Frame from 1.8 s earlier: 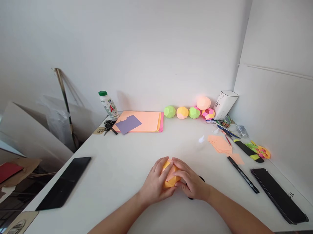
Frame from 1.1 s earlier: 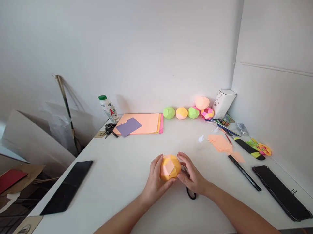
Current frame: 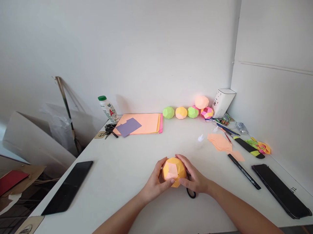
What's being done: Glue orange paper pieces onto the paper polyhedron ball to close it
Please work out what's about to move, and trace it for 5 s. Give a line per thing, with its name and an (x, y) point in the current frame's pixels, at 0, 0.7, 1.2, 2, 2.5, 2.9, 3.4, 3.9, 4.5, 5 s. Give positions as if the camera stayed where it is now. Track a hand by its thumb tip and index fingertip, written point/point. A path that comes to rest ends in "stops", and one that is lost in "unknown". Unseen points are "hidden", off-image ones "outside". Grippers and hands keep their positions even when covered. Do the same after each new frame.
left hand: (174, 177)/(168, 159) (178, 189)/(172, 162) (178, 190)/(172, 162) (178, 189)/(173, 163) (177, 190)/(173, 163) (173, 182)/(171, 163) (173, 182)/(173, 168) (175, 186)/(175, 169) (176, 186)/(174, 167) (169, 178)/(170, 162)

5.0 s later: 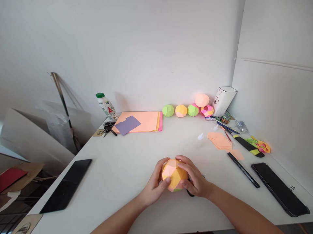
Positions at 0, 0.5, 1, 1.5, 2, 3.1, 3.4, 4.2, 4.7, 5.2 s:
left hand: (168, 177)/(169, 160) (169, 178)/(172, 163) (171, 178)/(174, 164) (171, 179)/(174, 163) (173, 185)/(175, 166) (174, 186)/(177, 169) (174, 186)/(177, 168) (177, 191)/(172, 162) (180, 195)/(167, 157) (180, 194)/(168, 158)
right hand: (184, 182)/(178, 165) (183, 183)/(179, 172) (183, 183)/(178, 173) (183, 184)/(177, 172) (180, 182)/(176, 159) (180, 183)/(175, 160) (179, 184)/(175, 160) (178, 181)/(172, 163) (181, 175)/(174, 161) (183, 171)/(174, 162)

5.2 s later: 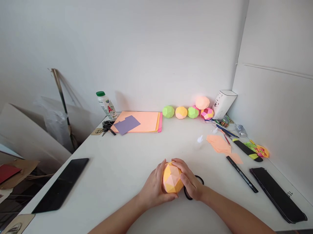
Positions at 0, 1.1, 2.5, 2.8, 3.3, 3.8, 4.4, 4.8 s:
left hand: (178, 197)/(167, 160) (179, 196)/(171, 163) (168, 178)/(168, 160) (170, 183)/(169, 161) (172, 185)/(173, 171) (172, 185)/(173, 172) (171, 186)/(170, 169) (172, 185)/(171, 169)
right hand: (182, 174)/(172, 164) (178, 184)/(173, 162) (175, 186)/(174, 161) (176, 182)/(174, 161) (178, 180)/(173, 161) (179, 179)/(174, 160) (203, 150)/(198, 148) (196, 145)/(203, 138)

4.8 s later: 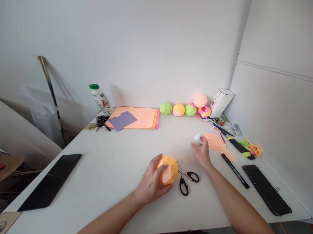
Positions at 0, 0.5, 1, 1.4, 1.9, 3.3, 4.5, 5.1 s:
small white glue bottle: (196, 141) (194, 141) (184, 155) (179, 158) (174, 163) (168, 174) stops
right hand: (193, 143)/(200, 136) (191, 143)/(194, 138) (187, 157)/(190, 151) (186, 160)/(187, 156) (183, 169)/(185, 162) (180, 181)/(180, 181) stops

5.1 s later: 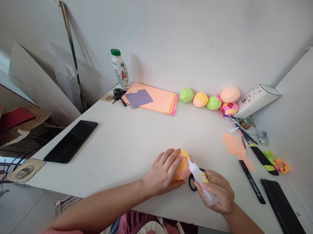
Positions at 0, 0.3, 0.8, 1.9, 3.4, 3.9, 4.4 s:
orange paper polyhedron ball: (180, 165) (181, 165) (182, 171) stops
small white glue bottle: (202, 183) (204, 183) (209, 178) (209, 187) stops
left hand: (183, 178)/(184, 158) (185, 181)/(183, 156) (189, 190)/(184, 156) (188, 194)/(186, 163) (189, 195)/(187, 162) (188, 194)/(187, 163) (187, 193)/(186, 162)
right hand: (200, 180)/(201, 186) (197, 182)/(203, 180) (204, 182)/(211, 172) (208, 184)/(209, 188) (208, 189)/(214, 184) stops

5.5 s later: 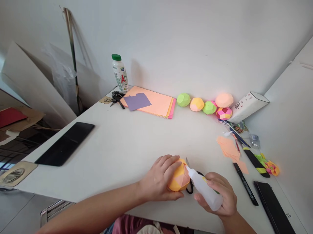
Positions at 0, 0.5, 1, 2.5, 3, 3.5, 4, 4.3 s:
small white glue bottle: (204, 189) (205, 189) (206, 189) (205, 189) (205, 188) (208, 178) (206, 172) (200, 181)
left hand: (184, 195)/(183, 164) (183, 195)/(182, 164) (183, 196)/(183, 164) (184, 198)/(183, 165) (183, 197)/(183, 164) (184, 193)/(182, 161) (183, 189)/(179, 157) (183, 189)/(179, 158)
right hand: (200, 191)/(206, 184) (203, 188)/(211, 182) (203, 188)/(209, 187) (204, 187)/(202, 190) (202, 185)/(208, 185) (207, 180)/(212, 173) (205, 177)/(212, 171) (198, 183)/(201, 184)

